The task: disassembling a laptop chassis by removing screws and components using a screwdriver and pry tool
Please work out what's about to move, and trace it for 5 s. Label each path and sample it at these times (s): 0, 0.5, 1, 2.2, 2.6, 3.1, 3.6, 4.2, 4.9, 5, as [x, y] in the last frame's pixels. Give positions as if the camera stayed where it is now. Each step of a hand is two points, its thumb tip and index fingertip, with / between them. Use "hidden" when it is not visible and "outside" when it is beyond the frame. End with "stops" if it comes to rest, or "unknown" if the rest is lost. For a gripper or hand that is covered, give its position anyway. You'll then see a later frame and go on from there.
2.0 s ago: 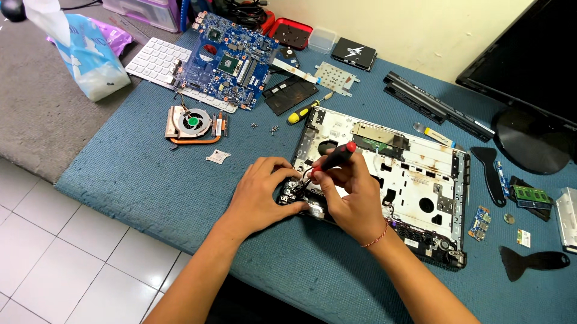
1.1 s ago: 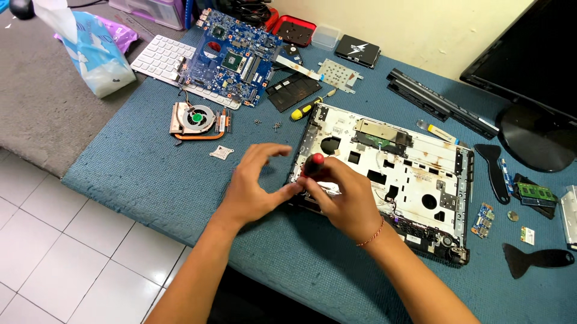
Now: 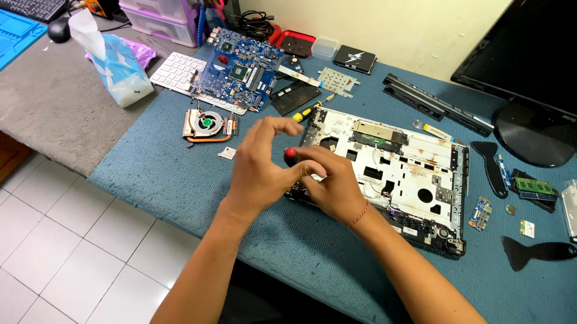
red and black screwdriver: [291, 158] [298, 145] [302, 145] [300, 144] [298, 153] [299, 153] [292, 148] [298, 152] [341, 134] [344, 135]
left hand: [326, 164]/[297, 133] [311, 148]/[307, 129] [304, 143]/[321, 120] [312, 141]/[308, 129] [328, 167]/[301, 129] [313, 152]/[309, 129] [297, 147]/[303, 106] [315, 150]/[305, 123] [292, 165]/[293, 163] [291, 165]/[290, 164]
right hand: [293, 169]/[289, 152] [299, 162]/[291, 149] [297, 161]/[296, 143] [301, 163]/[291, 160] [293, 168]/[288, 159] [286, 175]/[292, 152] [296, 170]/[288, 146] [292, 170]/[294, 140] [327, 144]/[344, 114] [328, 144]/[348, 119]

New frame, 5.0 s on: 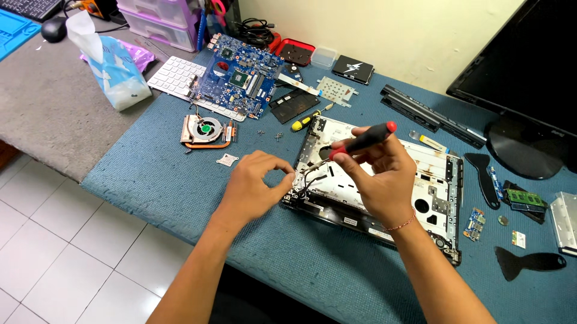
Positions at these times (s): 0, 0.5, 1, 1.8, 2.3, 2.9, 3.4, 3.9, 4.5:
red and black screwdriver: [348, 148] [349, 154] [367, 149] [394, 146] [393, 146] stops
laptop chassis with white metal plate: [375, 188] [371, 192] [378, 191] [393, 193] stops
black cable with white connector: [309, 177] [309, 177] [307, 178] [310, 177] [309, 177] [309, 180] [296, 173] [302, 189] [296, 189]
left hand: [293, 175]/[293, 175] [304, 177]/[300, 165] [305, 199]/[297, 187] [306, 201]/[298, 193] [305, 196]/[298, 188] [314, 196]/[304, 186] [297, 182]/[295, 168] [302, 184]/[308, 188] [307, 199]/[294, 185]
right hand: [333, 157]/[353, 132] [333, 160]/[357, 141] [353, 154]/[380, 133] [374, 150]/[408, 128] [375, 150]/[407, 128] [369, 151]/[400, 128] stops

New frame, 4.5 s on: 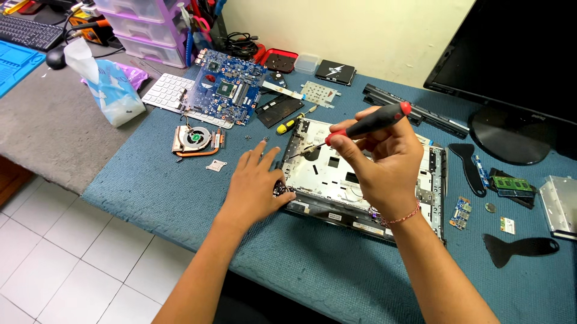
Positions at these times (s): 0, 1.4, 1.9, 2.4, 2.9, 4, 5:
red and black screwdriver: [347, 133] [347, 132] [348, 131] [350, 130] [354, 129] [427, 172] [407, 186]
black cable with white connector: [281, 188] hidden hidden hidden hidden [314, 154] [289, 164]
left hand: [292, 196]/[279, 184] [288, 187]/[283, 182] [289, 182]/[285, 172] [304, 187]/[298, 183] [307, 197]/[304, 192] [325, 156]/[327, 155] [299, 186]/[314, 168]
right hand: [331, 138]/[358, 116] [333, 136]/[358, 116] [334, 135]/[359, 114] [335, 134]/[360, 114] [339, 132]/[364, 112] [420, 161]/[432, 171] [408, 177]/[417, 182]

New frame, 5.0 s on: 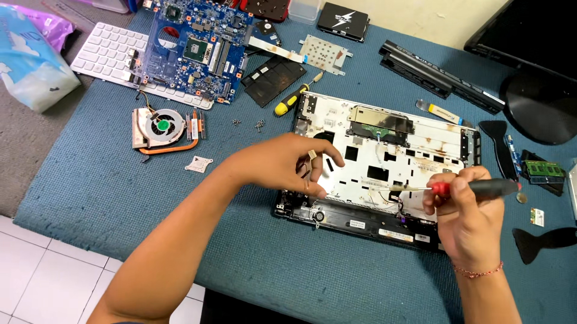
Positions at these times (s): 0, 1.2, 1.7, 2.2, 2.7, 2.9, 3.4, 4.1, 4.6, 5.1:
red and black screwdriver: [453, 189] [470, 189] [467, 190] [465, 189] [463, 189] [465, 189] [466, 190] [459, 186] stops
black cable with white connector: [307, 169] hidden hidden hidden hidden hidden [388, 178] stops
thin black and white wires: [374, 205] [374, 205] [374, 205] [374, 205] [374, 205] [376, 203] [379, 206] [376, 207] [379, 208] [386, 209]
left hand: [322, 198]/[338, 170] [320, 200]/[306, 192] [326, 199]/[316, 191] [342, 191]/[344, 195] [359, 199]/[364, 204] [359, 195]/[359, 203] [364, 194]/[370, 201] [369, 197]/[365, 202] [380, 206]/[374, 211] [391, 212]/[387, 214]
right hand: [457, 179]/[464, 183] [475, 172]/[467, 174] [472, 171]/[466, 180] [472, 169]/[467, 169] [469, 169]/[465, 169] [472, 169]/[465, 169] [473, 168]/[466, 169] [467, 166]/[460, 165] stops

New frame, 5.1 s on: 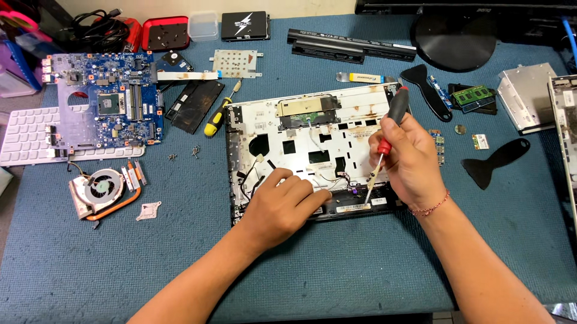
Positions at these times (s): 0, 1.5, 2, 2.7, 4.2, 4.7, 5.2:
red and black screwdriver: [387, 140] [383, 168] [390, 172] [376, 174] [376, 172] [378, 167] [379, 167]
left hand: [324, 191]/[324, 194] [317, 188]/[316, 189] [313, 182]/[309, 183] stops
right hand: [387, 120]/[383, 122] [362, 182]/[369, 183] [373, 188]/[364, 186] [357, 183]/[351, 182] [364, 178]/[359, 180] [362, 174]/[362, 174] [359, 175]/[360, 174]

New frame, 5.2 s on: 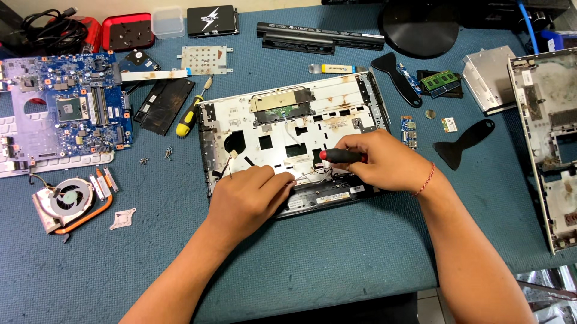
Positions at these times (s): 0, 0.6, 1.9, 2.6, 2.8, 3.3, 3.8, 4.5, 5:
red and black screwdriver: [353, 157] [353, 158] [353, 164] [353, 155] [355, 154] [355, 155] [352, 157] [365, 167] [372, 161]
thin black and white wires: [314, 179] [313, 178] [313, 180] [327, 169] [330, 169] [335, 171] [338, 174] [343, 182] [343, 177]
left hand: [291, 180]/[285, 179] [290, 180]/[285, 180] [295, 185]/[291, 185] [310, 184]/[306, 169] [320, 176]/[319, 164] [320, 182]/[321, 183] [334, 188]/[336, 189] [333, 185]/[337, 183] [331, 181]/[333, 179]
right hand: [335, 166]/[336, 166] [335, 166]/[338, 168] [341, 181]/[337, 175] [345, 168]/[343, 164] [347, 167]/[346, 164] [350, 169]/[352, 165] [345, 166]/[346, 164] [363, 182]/[358, 184] [368, 172]/[360, 176]

